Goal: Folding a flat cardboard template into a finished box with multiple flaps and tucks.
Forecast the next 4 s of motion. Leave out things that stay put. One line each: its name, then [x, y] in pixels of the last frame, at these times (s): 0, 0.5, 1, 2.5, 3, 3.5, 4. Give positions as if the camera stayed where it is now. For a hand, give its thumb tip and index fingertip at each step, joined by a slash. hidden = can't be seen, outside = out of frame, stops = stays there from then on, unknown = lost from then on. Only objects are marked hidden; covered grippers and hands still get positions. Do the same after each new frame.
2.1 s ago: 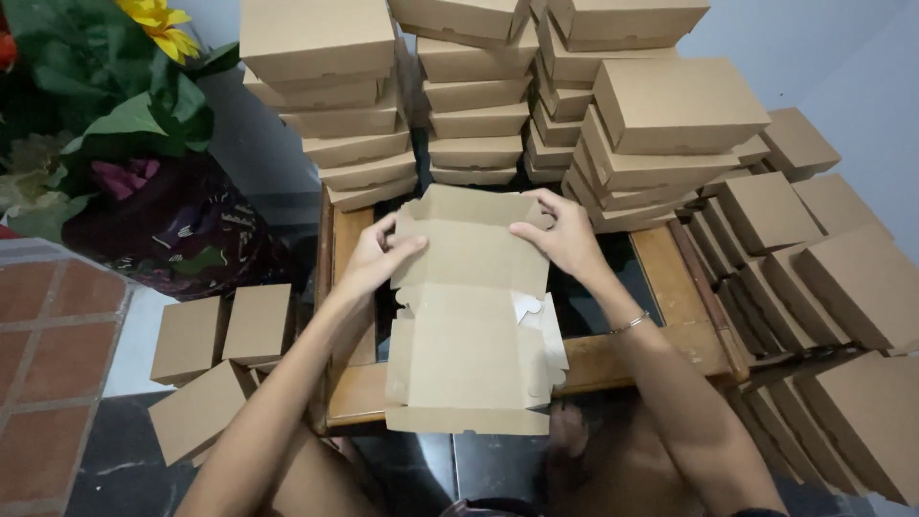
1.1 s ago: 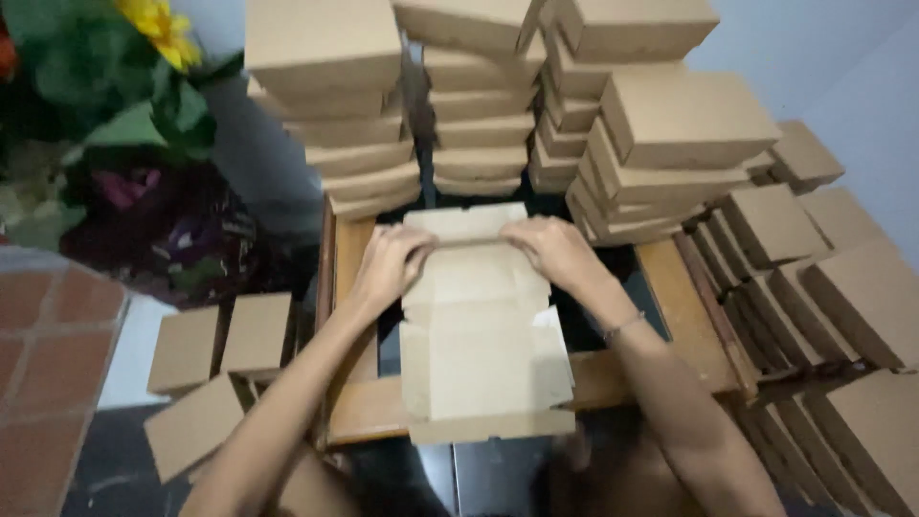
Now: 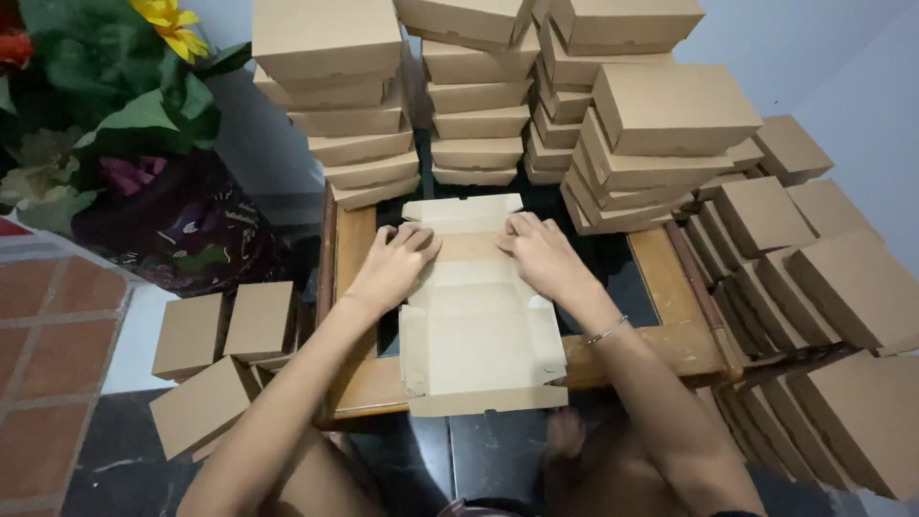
left hand: [421, 263]/[433, 252] [472, 293]/[460, 253] [508, 324]/[497, 266] [511, 331]/[507, 269] [478, 292]/[472, 261] [432, 259]/[433, 243] [427, 234]/[437, 234]
right hand: [518, 251]/[506, 255] [503, 255]/[501, 254] [498, 259]/[478, 243] [505, 258]/[475, 248] [534, 252]/[507, 246] [531, 250]/[518, 236] [518, 232]/[516, 213]

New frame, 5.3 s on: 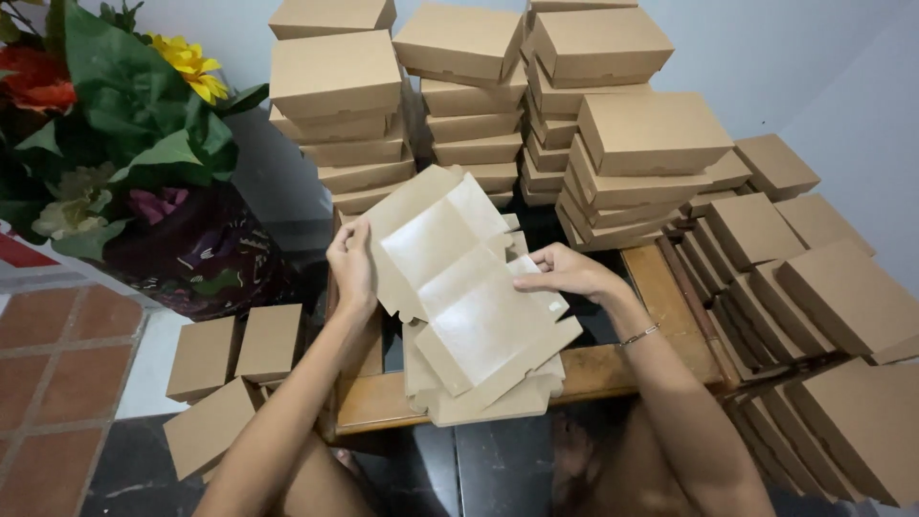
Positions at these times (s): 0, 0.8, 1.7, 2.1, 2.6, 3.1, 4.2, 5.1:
flat cardboard box template: [462, 284] [496, 324] [526, 322] [522, 327] [523, 317] [531, 328] [529, 309] [531, 312]
left hand: [363, 219]/[371, 222] [413, 263]/[413, 255] [431, 277]/[429, 266] [419, 270]/[411, 247] [427, 286]/[421, 279] [437, 289]/[431, 288] [442, 397]/[438, 370] [436, 358]/[432, 330]
right hand: [511, 284]/[505, 273] [531, 269]/[516, 262] [502, 324]/[498, 280] [504, 306]/[506, 263] [441, 407]/[430, 357] [437, 398]/[438, 378] [457, 374]/[465, 363] [458, 364]/[464, 351]

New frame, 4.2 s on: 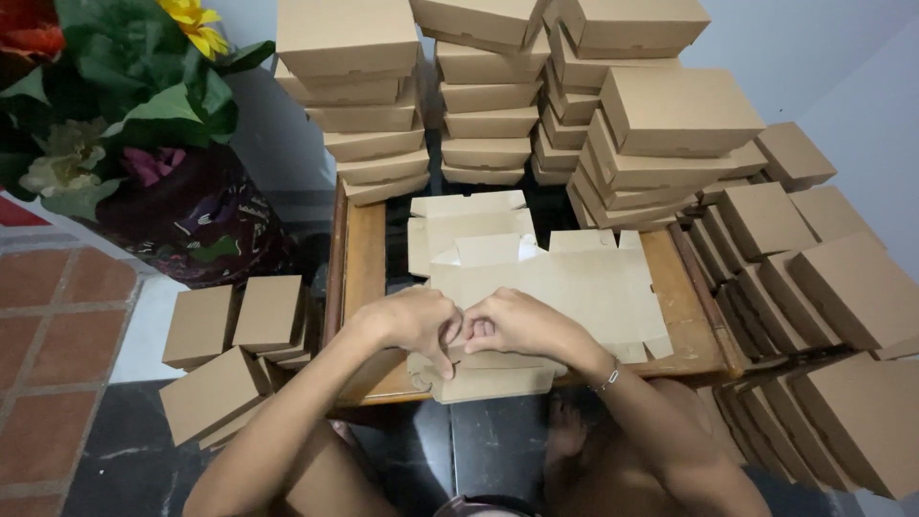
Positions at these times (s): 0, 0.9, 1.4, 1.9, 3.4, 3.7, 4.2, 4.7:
left hand: [446, 377]/[443, 350] [441, 338]/[438, 309] [440, 337]/[440, 308] [456, 324]/[434, 321] [443, 294]/[440, 279] [445, 282]/[441, 253] [442, 263]/[444, 259] [433, 266]/[432, 236]
right hand: [463, 355]/[472, 344] [463, 345]/[470, 332] [447, 350]/[466, 330] [445, 354]/[466, 329] [449, 352]/[467, 325] [458, 352]/[470, 327] [479, 395]/[481, 349] [495, 380]/[489, 348]

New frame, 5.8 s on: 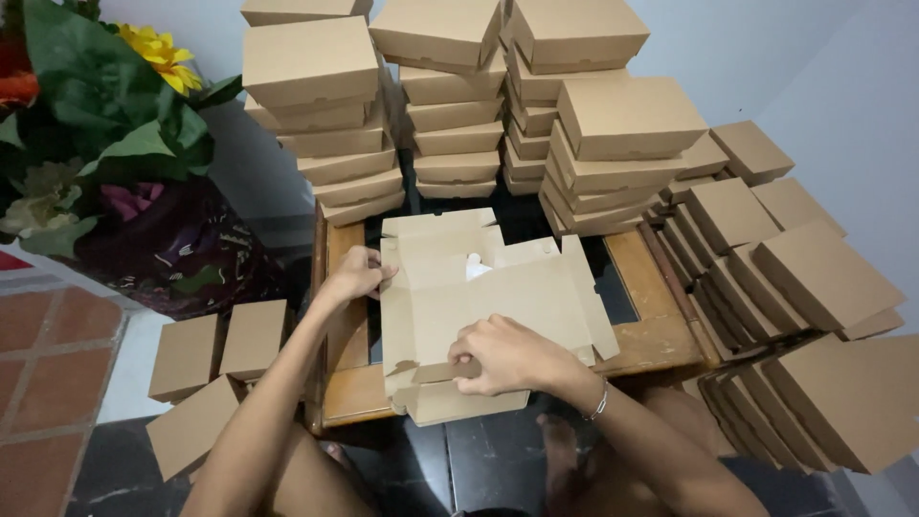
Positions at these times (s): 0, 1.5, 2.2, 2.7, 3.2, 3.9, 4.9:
left hand: [392, 271]/[386, 268] [427, 359]/[414, 332] [423, 351]/[414, 330] [439, 354]/[417, 329] [437, 357]/[415, 329] [433, 356]/[416, 328] [453, 364]/[436, 345]
right hand: [464, 381]/[456, 367] [457, 363]/[470, 324] [436, 363]/[450, 330] [420, 376]/[442, 338] [431, 373]/[448, 340] [467, 364]/[481, 320] [486, 399]/[485, 333]

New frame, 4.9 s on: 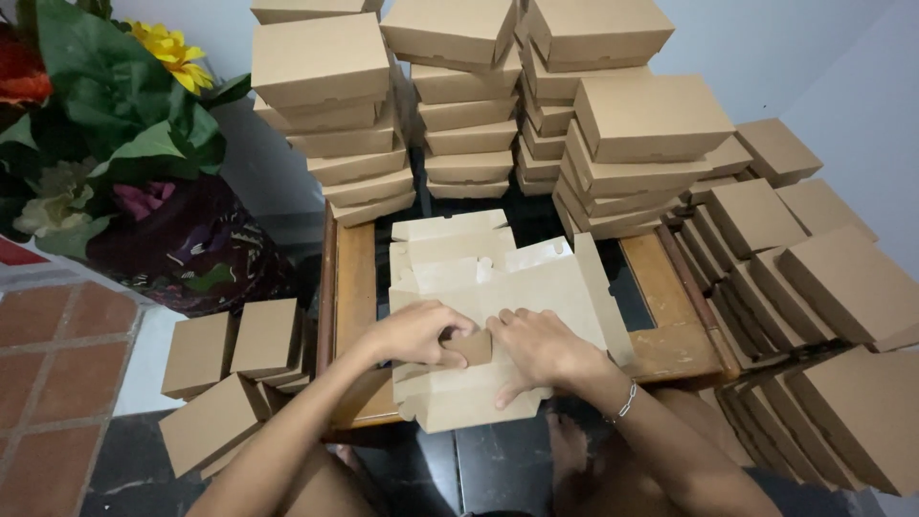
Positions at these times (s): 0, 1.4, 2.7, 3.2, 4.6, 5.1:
flat cardboard box template: [507, 302] [500, 297] [462, 290] stops
left hand: [464, 369]/[448, 348] [460, 348]/[469, 341] [459, 363]/[450, 356] [468, 339]/[467, 277] [462, 329]/[467, 284] [469, 336]/[468, 281]
right hand: [498, 405]/[497, 337] [517, 356]/[514, 355] [465, 340]/[472, 337] [470, 338]/[490, 320] [454, 343]/[481, 326] [495, 347]/[510, 320]

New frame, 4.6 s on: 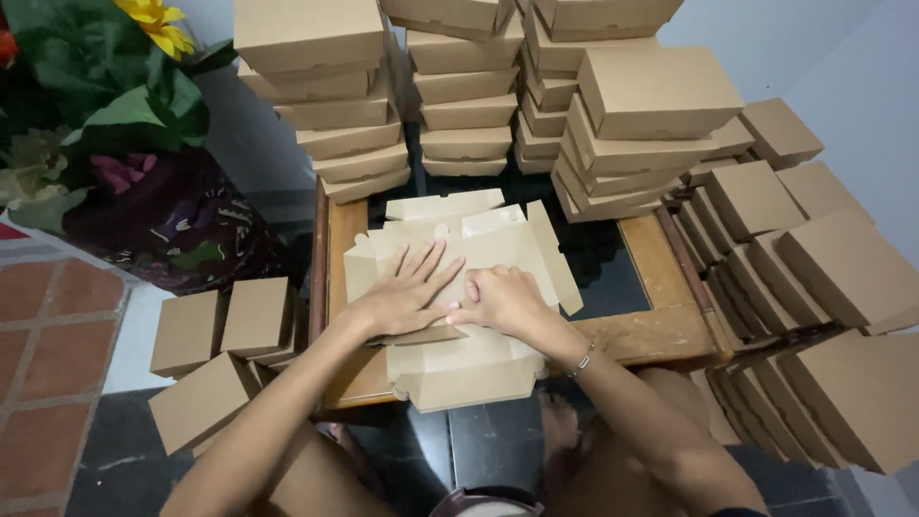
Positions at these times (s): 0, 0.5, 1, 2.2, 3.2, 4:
flat cardboard box template: [462, 267] [461, 265] [459, 266] [402, 262] stops
left hand: [459, 309]/[464, 263] [466, 317]/[465, 261] [461, 314]/[453, 314] [460, 305]/[459, 304] [460, 309]/[456, 265] [500, 318]/[477, 257]
right hand: [450, 324]/[478, 306] [492, 328]/[507, 301] [495, 325]/[508, 298] [483, 298]/[477, 290] [496, 316]/[496, 280] [497, 310]/[494, 281]

